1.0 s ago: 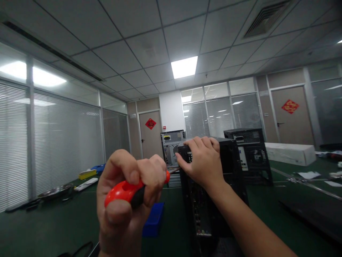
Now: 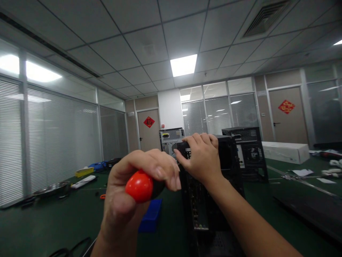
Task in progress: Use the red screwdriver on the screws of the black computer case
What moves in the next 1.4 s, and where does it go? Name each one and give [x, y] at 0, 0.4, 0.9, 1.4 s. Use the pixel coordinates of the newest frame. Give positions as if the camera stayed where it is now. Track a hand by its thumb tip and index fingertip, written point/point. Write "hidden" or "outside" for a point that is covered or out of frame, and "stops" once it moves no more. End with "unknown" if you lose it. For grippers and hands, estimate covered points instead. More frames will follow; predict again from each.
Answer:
red and black screwdriver: [147, 186] [141, 197] [150, 204] [158, 210]

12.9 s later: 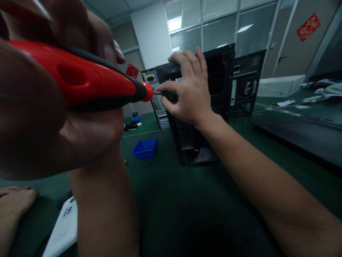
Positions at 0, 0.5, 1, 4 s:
right hand: [161, 96]/[157, 88] [162, 96]/[158, 87] [162, 96]/[156, 87] [162, 97]/[164, 91]

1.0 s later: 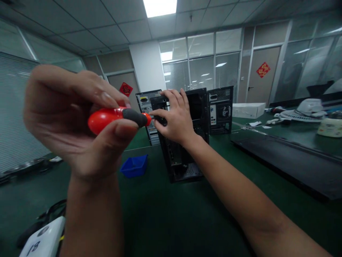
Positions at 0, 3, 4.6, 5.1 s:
red and black screwdriver: [126, 119] [133, 135] [140, 149] [140, 140]

